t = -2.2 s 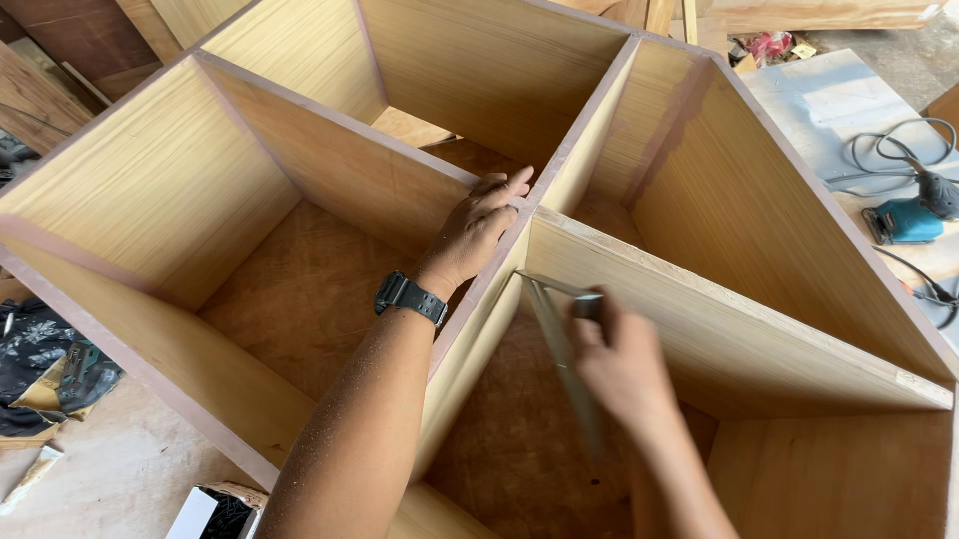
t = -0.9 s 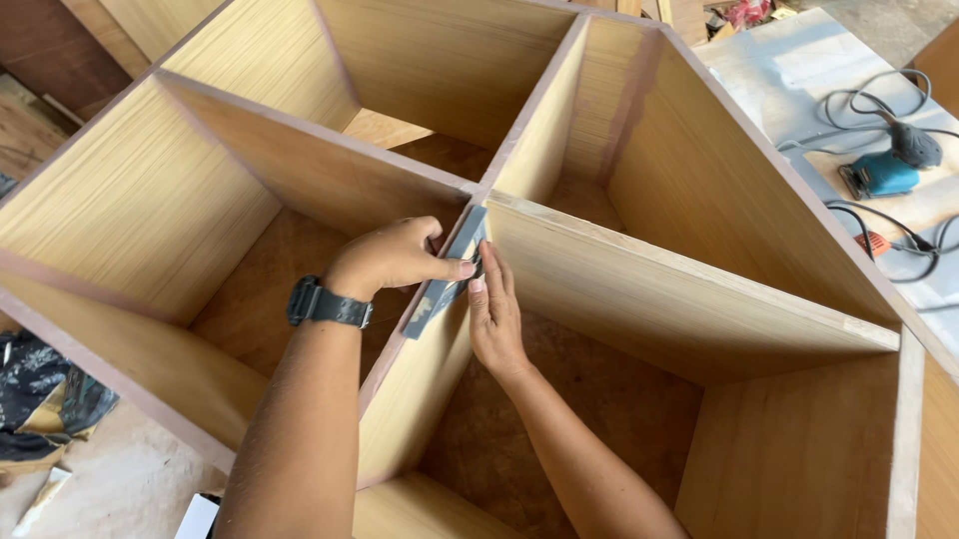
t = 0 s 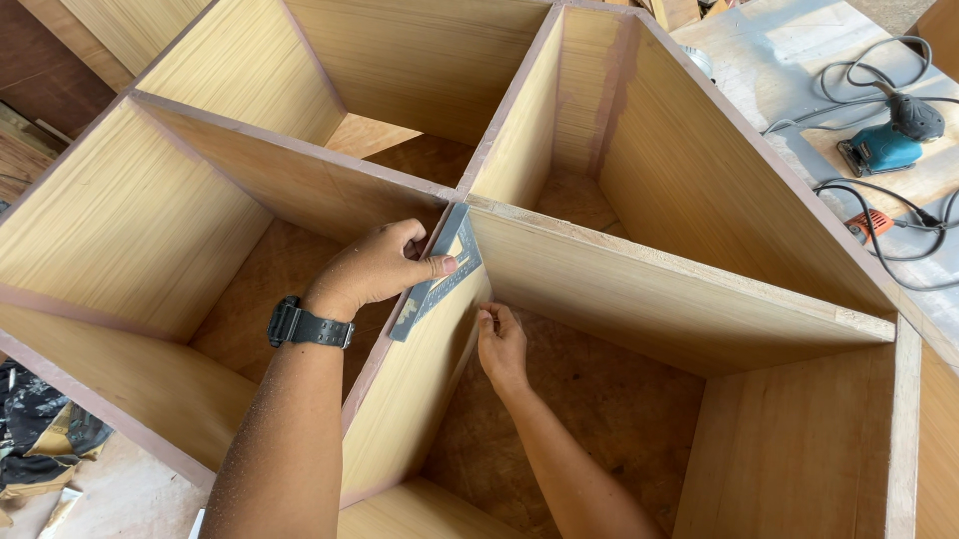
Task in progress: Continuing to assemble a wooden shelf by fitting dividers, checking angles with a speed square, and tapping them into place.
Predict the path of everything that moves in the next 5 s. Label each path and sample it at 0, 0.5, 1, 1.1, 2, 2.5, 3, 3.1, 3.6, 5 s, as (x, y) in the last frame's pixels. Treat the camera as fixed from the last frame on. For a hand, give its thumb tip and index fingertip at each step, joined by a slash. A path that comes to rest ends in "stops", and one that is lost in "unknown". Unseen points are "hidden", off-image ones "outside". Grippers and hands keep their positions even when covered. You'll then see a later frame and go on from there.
metal speed square: (445, 273) (444, 272) (441, 267) (441, 265) outside (604, 206) hidden hidden hidden (463, 215)
left hand: (453, 270)/(428, 260) (456, 269)/(429, 253) (455, 272)/(429, 251) (454, 274)/(427, 260) (441, 196)/(447, 186) (506, 246)/(513, 186) (492, 252)/(509, 194) (490, 251)/(508, 193) (488, 253)/(508, 194) (329, 145)/(351, 134)
right hand: (491, 318)/(483, 315) (471, 349)/(466, 347) (477, 337)/(492, 310) (474, 323)/(493, 275) (652, 117)/(653, 110) (626, 205)/(623, 213) (574, 233)/(566, 233) (572, 239)/(565, 239) (565, 241)/(575, 233) (549, 247)/(494, 275)

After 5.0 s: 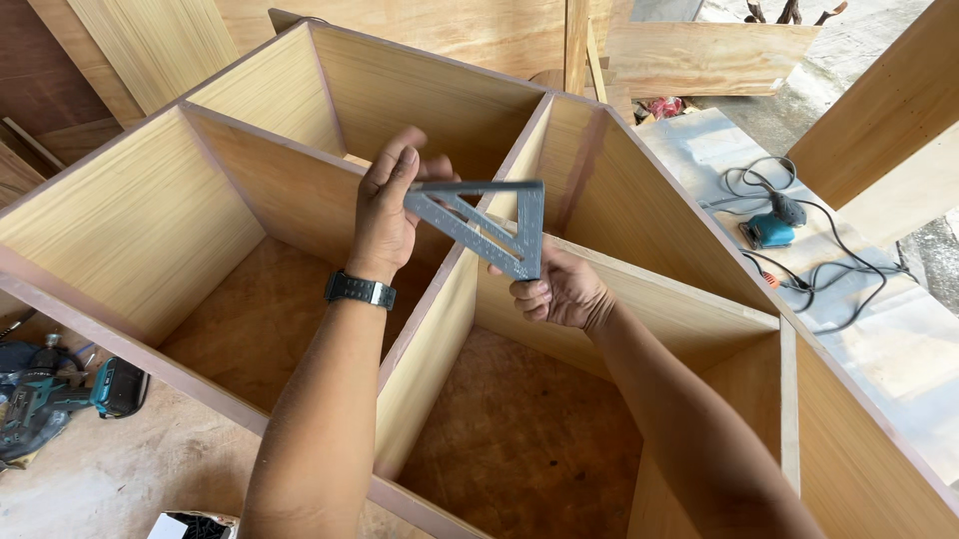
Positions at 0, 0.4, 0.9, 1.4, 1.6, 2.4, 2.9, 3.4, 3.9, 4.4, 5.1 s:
metal speed square: (491, 222) (457, 263) (456, 274) (471, 255) (475, 254) (457, 257) (494, 169) (592, 186) hidden hidden (573, 118)
left hand: (410, 155)/(415, 153) (450, 249)/(446, 242) (452, 272)/(437, 259) (475, 248)/(462, 248) (474, 246)/(459, 243) (443, 247)/(435, 231) (454, 178)/(460, 190) (489, 236)/(495, 228) (505, 224)/(495, 227) (502, 226)/(495, 226) (476, 193)/(477, 216)
right hand: (550, 254)/(505, 274) (481, 272)/(478, 279) (474, 283)/(474, 285) (468, 297)/(475, 287) (479, 310)/(486, 308) (468, 315)/(475, 290) (570, 123)/(561, 145) (625, 162)/(609, 169) (548, 263)/(551, 259) (545, 261)/(554, 262) (644, 116)/(627, 104)

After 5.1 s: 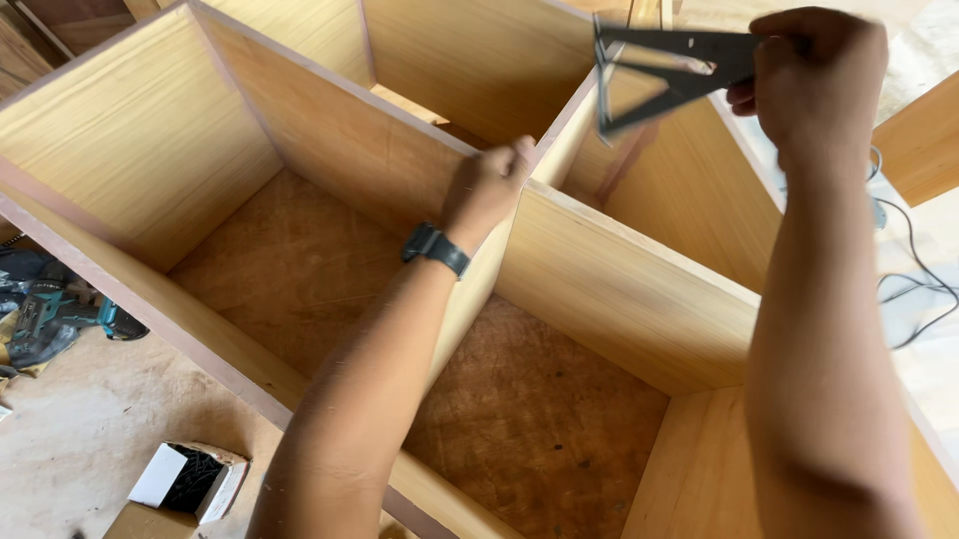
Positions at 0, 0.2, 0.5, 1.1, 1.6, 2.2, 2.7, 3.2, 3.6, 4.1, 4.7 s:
metal speed square: (667, 72) (540, 87) (516, 186) (497, 236) (511, 201) (505, 218) (557, 111) (626, 136) (669, 156) (636, 185) (602, 215)
left hand: (529, 154)/(524, 181) (398, 80)/(470, 63) (465, 110)/(471, 94) (526, 209)/(478, 167) (510, 228)/(482, 211) (494, 225)/(478, 222) (500, 104)/(491, 115) (582, 118)/(576, 125) (583, 212)/(574, 201) (557, 228)/(548, 210) (556, 227)/(543, 206)
right hand: (764, 79)/(743, 61) (615, 187)/(609, 152) (582, 237)/(554, 244) (511, 246)/(506, 264) (472, 300)/(494, 271) (488, 290)/(503, 262) (609, 220)/(590, 206) (715, 145)/(696, 138) (713, 174)/(697, 173) (618, 262)/(597, 256) (623, 237)/(593, 229)

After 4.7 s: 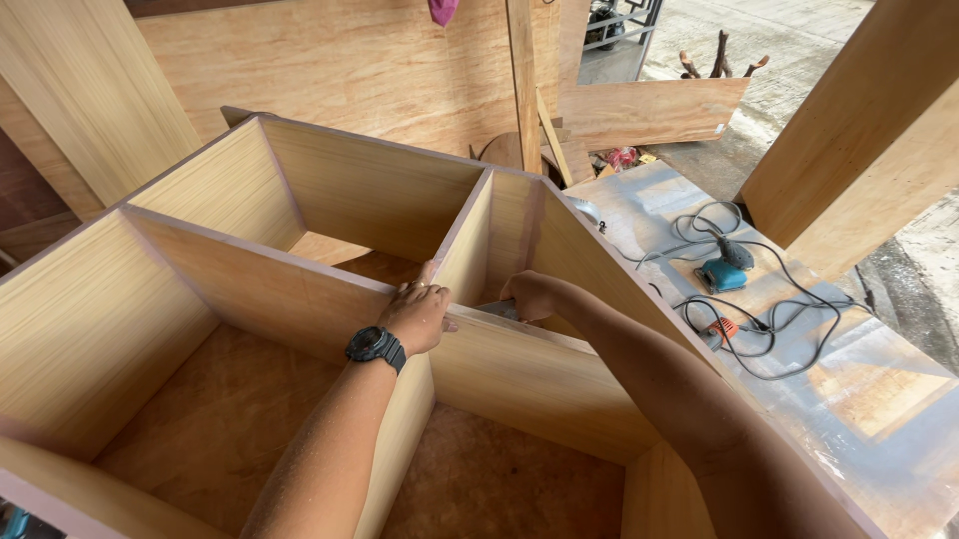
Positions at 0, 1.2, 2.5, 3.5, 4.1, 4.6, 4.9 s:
metal speed square: (501, 310) (517, 307) (532, 238) (397, 362) (415, 337) (413, 343) (414, 352)
left hand: (460, 329)/(447, 313) (459, 329)/(446, 311) (431, 323)/(426, 287) (395, 358)/(390, 338) (412, 326)/(395, 336) (407, 327)/(391, 334) (413, 329)/(401, 346)
right hand: (521, 325)/(498, 323) (549, 316)/(540, 311) (605, 242)/(591, 237) (396, 376)/(415, 367) (389, 407)/(419, 366) (391, 419)/(413, 389) (396, 424)/(414, 391)

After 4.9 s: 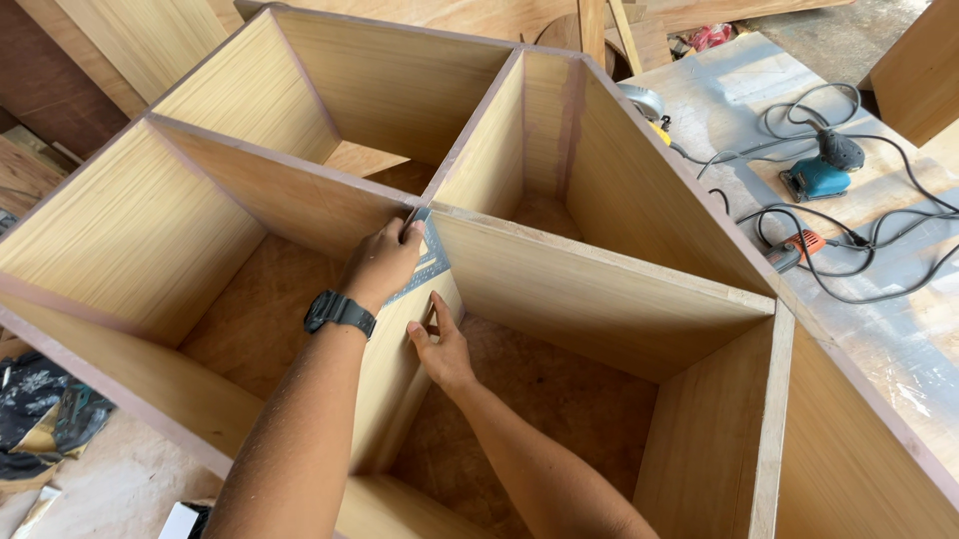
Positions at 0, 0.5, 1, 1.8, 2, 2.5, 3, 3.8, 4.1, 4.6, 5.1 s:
metal speed square: (426, 258) (430, 253) (424, 256) (431, 255) (432, 262) (431, 261) (510, 376) (790, 477) (745, 476) (737, 438) (750, 394)
left hand: (421, 233)/(414, 252) (418, 238)/(428, 206) (418, 235)/(432, 208) (435, 251)/(437, 206) (432, 255)/(437, 205) (417, 251)/(422, 203) (483, 356)/(491, 308) (770, 427)/(767, 428) (740, 434)/(755, 401) (690, 487)/(714, 428) (651, 451)/(711, 386)
right hand: (414, 329)/(436, 298) (427, 336)/(433, 300) (432, 343)/(430, 338) (615, 398)/(601, 379) (727, 441)/(691, 428) (715, 506)/(715, 488) (756, 493)/(736, 465) (770, 401)/(761, 374) (744, 404)/(752, 378) (762, 371)/(771, 352) (776, 333)/(807, 327)

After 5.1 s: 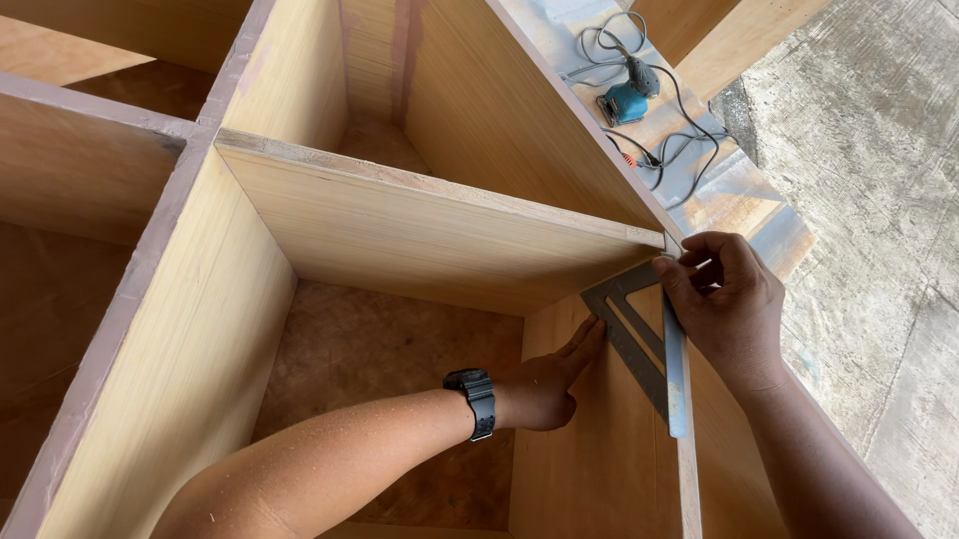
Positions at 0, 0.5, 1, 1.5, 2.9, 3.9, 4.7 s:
metal speed square: (644, 332) (642, 321) (646, 320) (649, 325) (638, 312) outside outside
left hand: (559, 409)/(603, 329) (552, 389)/(600, 321) (577, 369)/(602, 317) (605, 366)/(604, 336) outside outside outside
right hand: (664, 270)/(690, 261) (680, 257)/(678, 256) (699, 258)/(681, 249) (660, 272)/(669, 247) (641, 297)/(667, 269) outside outside

